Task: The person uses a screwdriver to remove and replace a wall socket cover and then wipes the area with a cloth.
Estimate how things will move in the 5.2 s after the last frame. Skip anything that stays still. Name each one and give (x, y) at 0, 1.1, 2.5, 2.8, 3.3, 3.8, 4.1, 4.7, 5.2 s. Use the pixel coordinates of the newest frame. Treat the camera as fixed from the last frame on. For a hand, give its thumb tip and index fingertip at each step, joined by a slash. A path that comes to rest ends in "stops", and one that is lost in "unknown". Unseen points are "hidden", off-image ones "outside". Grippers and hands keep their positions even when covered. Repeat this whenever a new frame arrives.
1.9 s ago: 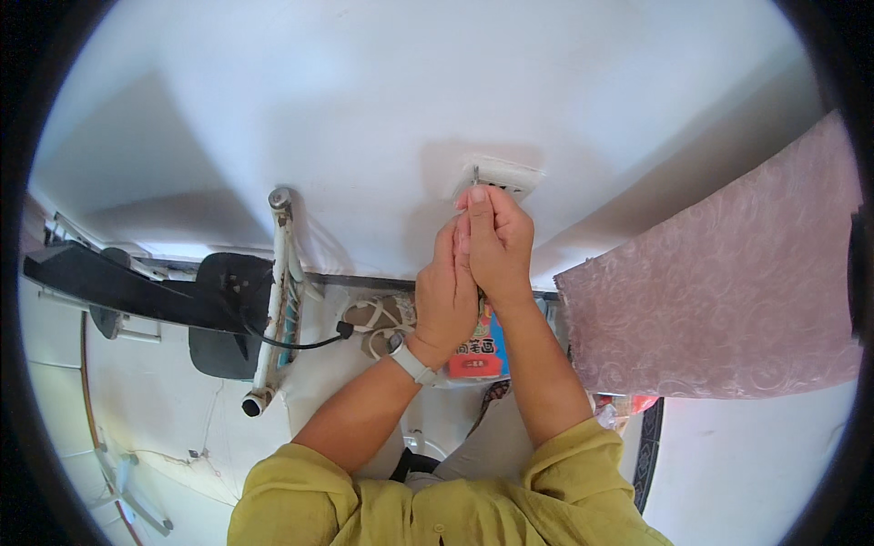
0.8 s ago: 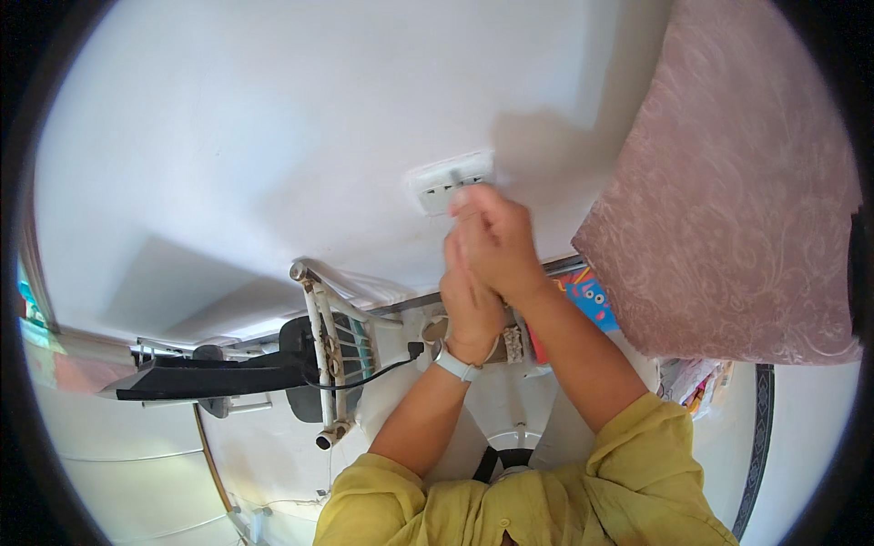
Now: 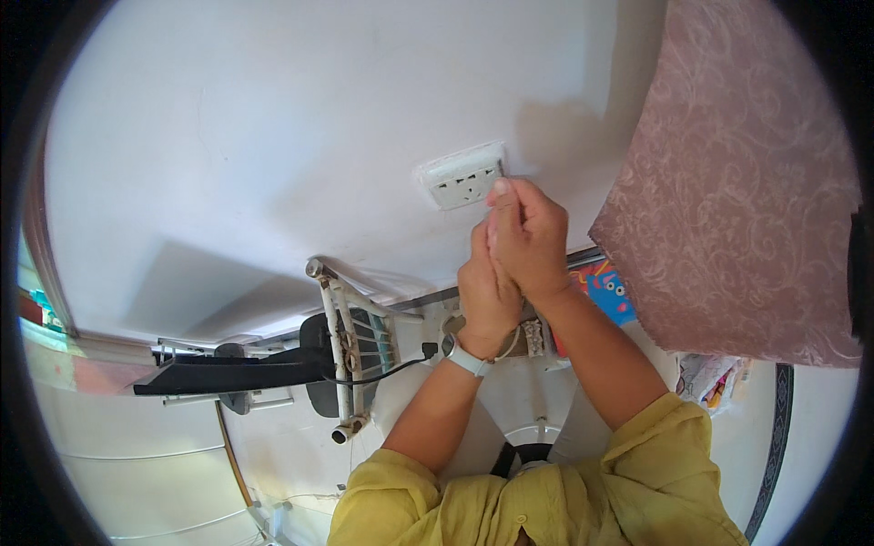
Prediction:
screwdriver with green and black handle: (501, 172) (496, 161) (424, 177) (481, 159) (501, 154) (500, 153) (489, 160) (489, 167) (467, 177)
left hand: (503, 241)/(492, 218) (501, 243)/(497, 224) (452, 249)/(457, 228) (483, 233)/(488, 219) (506, 224)/(508, 212) (504, 224)/(508, 212) (500, 231)/(499, 215) (505, 231)/(490, 216) (513, 236)/(484, 219)
right hand: (489, 190)/(486, 198) (488, 183)/(487, 199) (432, 189)/(434, 208) (473, 182)/(467, 199) (501, 172)/(494, 190) (497, 167)/(490, 191) (484, 175)/(481, 196) (488, 183)/(493, 200) (467, 194)/(480, 206)

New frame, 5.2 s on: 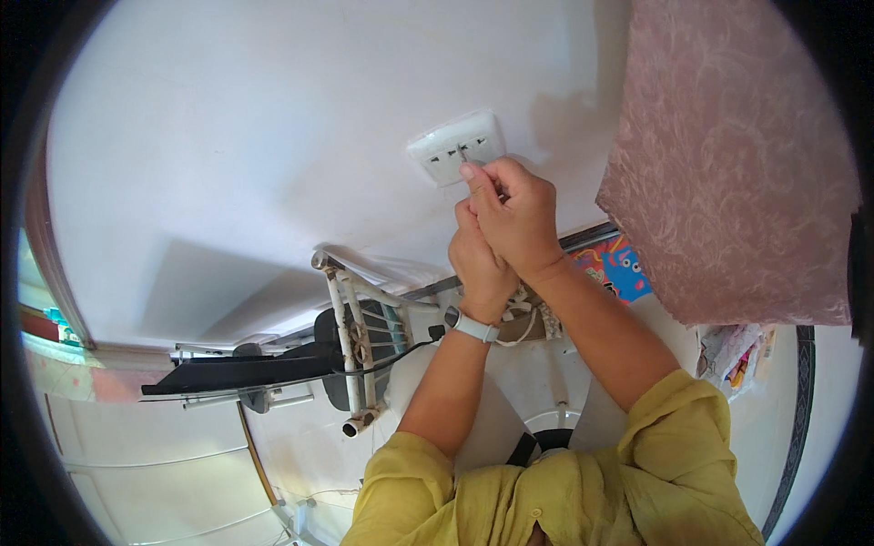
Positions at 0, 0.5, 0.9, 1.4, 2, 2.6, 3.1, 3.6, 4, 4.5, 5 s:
screwdriver with green and black handle: (464, 156) (466, 149) (470, 151) (459, 150) (488, 151) (505, 137) (509, 138) (484, 146) (486, 144) (481, 144) (455, 161)
left hand: (517, 214)/(486, 198) (528, 209)/(491, 184) (527, 217)/(495, 191) (524, 215)/(487, 189) (531, 215)/(495, 193) (536, 209)/(508, 185) (541, 210)/(508, 186) (540, 208)/(505, 187) (527, 211)/(493, 186) (523, 214)/(489, 193) (513, 221)/(476, 194)
right hand: (464, 172)/(480, 185) (465, 167)/(483, 178) (464, 169)/(484, 184) (457, 172)/(478, 183) (480, 167)/(497, 181) (500, 151)/(512, 171) (498, 157)/(512, 172) (488, 158)/(502, 173) (479, 160)/(489, 176) (472, 164)/(484, 178) (454, 174)/(469, 185)

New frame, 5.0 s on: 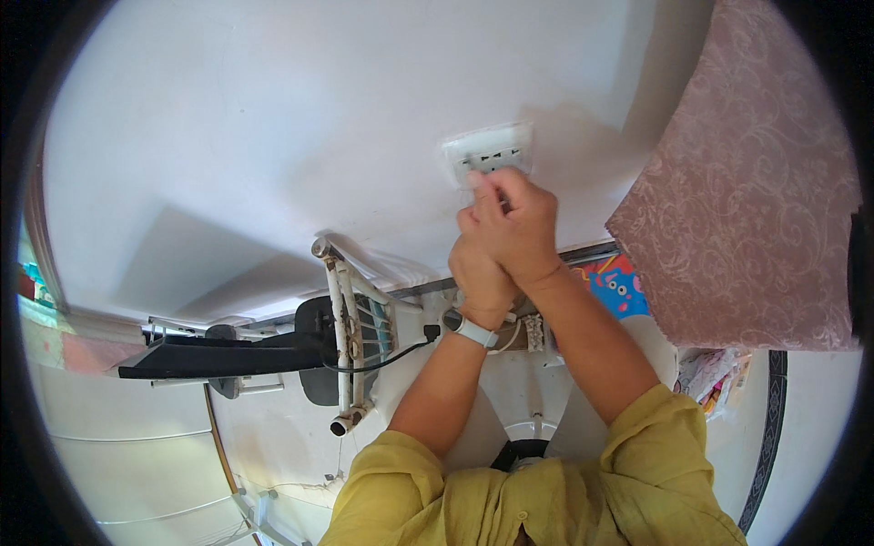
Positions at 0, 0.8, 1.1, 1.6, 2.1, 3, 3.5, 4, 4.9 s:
screwdriver with green and black handle: (472, 167) (473, 160) (452, 168) (452, 159) (464, 157) (456, 164) (468, 164) (488, 163) (509, 154)
left hand: (518, 232)/(486, 201) (531, 233)/(497, 198) (521, 233)/(488, 204) (526, 227)/(489, 205) (522, 229)/(488, 215) (524, 232)/(494, 212) (535, 232)/(506, 204) (547, 239)/(523, 212) (545, 241)/(528, 217)
right hand: (473, 179)/(485, 191) (471, 177)/(486, 188) (458, 177)/(473, 194) (453, 176)/(472, 190) (467, 172)/(481, 193) (462, 181)/(479, 194) (470, 181)/(485, 193) (485, 179)/(500, 191) (503, 174)/(516, 191)

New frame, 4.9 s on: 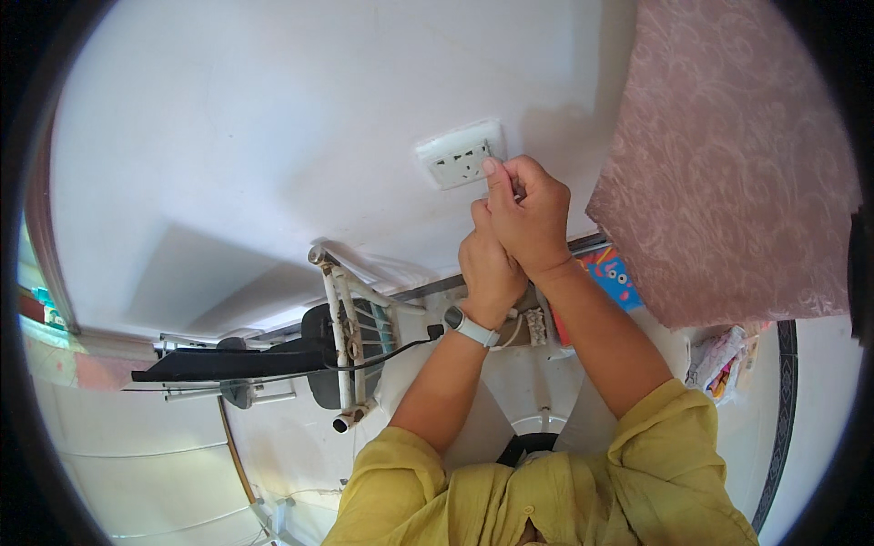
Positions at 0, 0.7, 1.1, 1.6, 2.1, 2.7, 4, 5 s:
screwdriver with green and black handle: (488, 152) (520, 138) (527, 249) (552, 208) (522, 150) (473, 161) (562, 152) (536, 143)
gray cloth: hidden hidden (506, 285) (508, 271) (472, 210) (452, 217) (518, 183) (497, 179)
left hand: (532, 233)/(513, 211) (524, 213)/(505, 205) (466, 249)/(449, 215) (488, 229)/(479, 216) (446, 171)/(431, 177) (423, 172)/(413, 184) (508, 179)/(495, 173) (494, 184)/(480, 171)
right hand: (481, 170)/(496, 186) (519, 154)/(522, 173) (499, 263)/(507, 238) (513, 226)/(514, 209) (494, 152)/(502, 146) (464, 157)/(473, 160) (522, 144)/(538, 146) (504, 138)/(520, 131)

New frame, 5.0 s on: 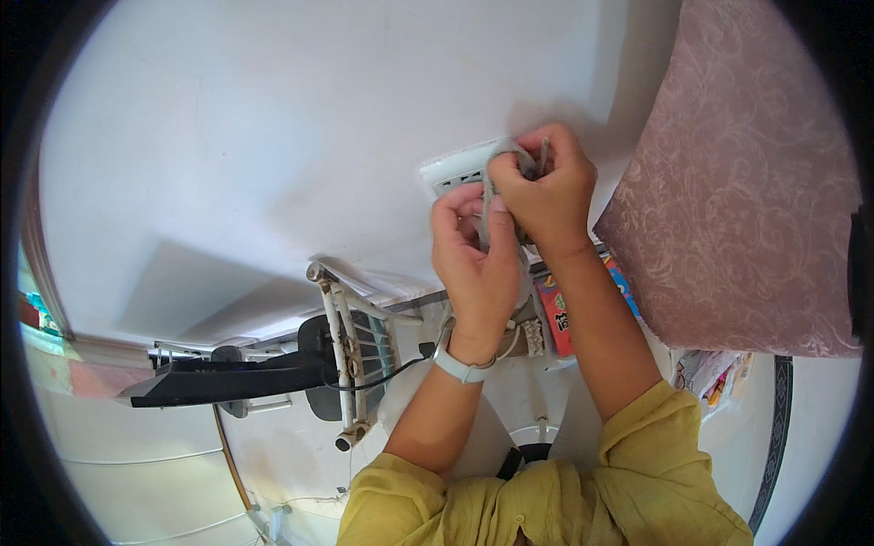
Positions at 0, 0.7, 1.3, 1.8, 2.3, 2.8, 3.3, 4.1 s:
screwdriver with green and black handle: (544, 161) (499, 189) (458, 219) (428, 227) (461, 191) (491, 175) (455, 214) (514, 242)
gray cloth: (503, 198) (457, 211) (427, 217) (413, 224) (441, 215) (465, 221) (455, 232) (462, 230)
left hand: (500, 204)/(486, 190) (455, 213)/(455, 208) (426, 228)/(432, 219) (410, 228)/(418, 224) (422, 206)/(430, 204) (432, 201)/(432, 197) (424, 204)/(424, 203) (429, 190)/(417, 187)
right hand: (510, 155)/(527, 148) (469, 177)/(479, 172) (446, 207)/(441, 195) (431, 223)/(426, 213) (446, 185)/(448, 176) (473, 172)/(471, 164) (454, 228)/(454, 220) (471, 249)/(477, 236)

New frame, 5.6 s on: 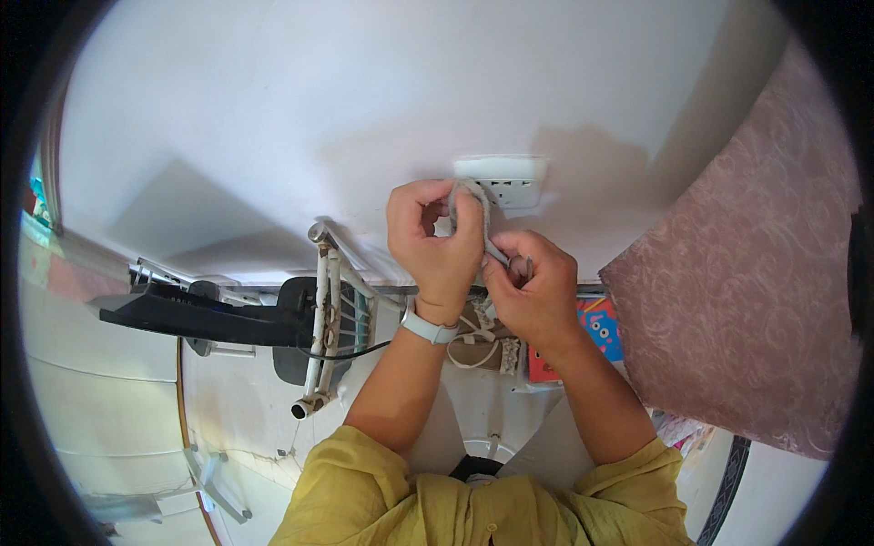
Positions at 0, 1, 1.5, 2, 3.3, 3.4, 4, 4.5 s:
screwdriver with green and black handle: (527, 270) (526, 272) (525, 275) (529, 276) (566, 294) (574, 295) (568, 296) (563, 300)
gray cloth: (486, 232) (474, 233) (478, 233) (481, 231) (511, 236) (521, 237) (518, 243) (516, 243)
left hand: (463, 188)/(448, 189) (444, 184)/(432, 184) (454, 186)/(444, 190) (457, 189)/(447, 190) (481, 201)/(477, 207) (481, 189)/(474, 196) stops
right hand: (489, 259)/(498, 246) (485, 260)/(494, 252) (480, 261)/(489, 254) (484, 260)/(495, 252) (519, 268)/(529, 261) (526, 265)/(538, 258) (519, 267)/(531, 259) (512, 268)/(526, 261)

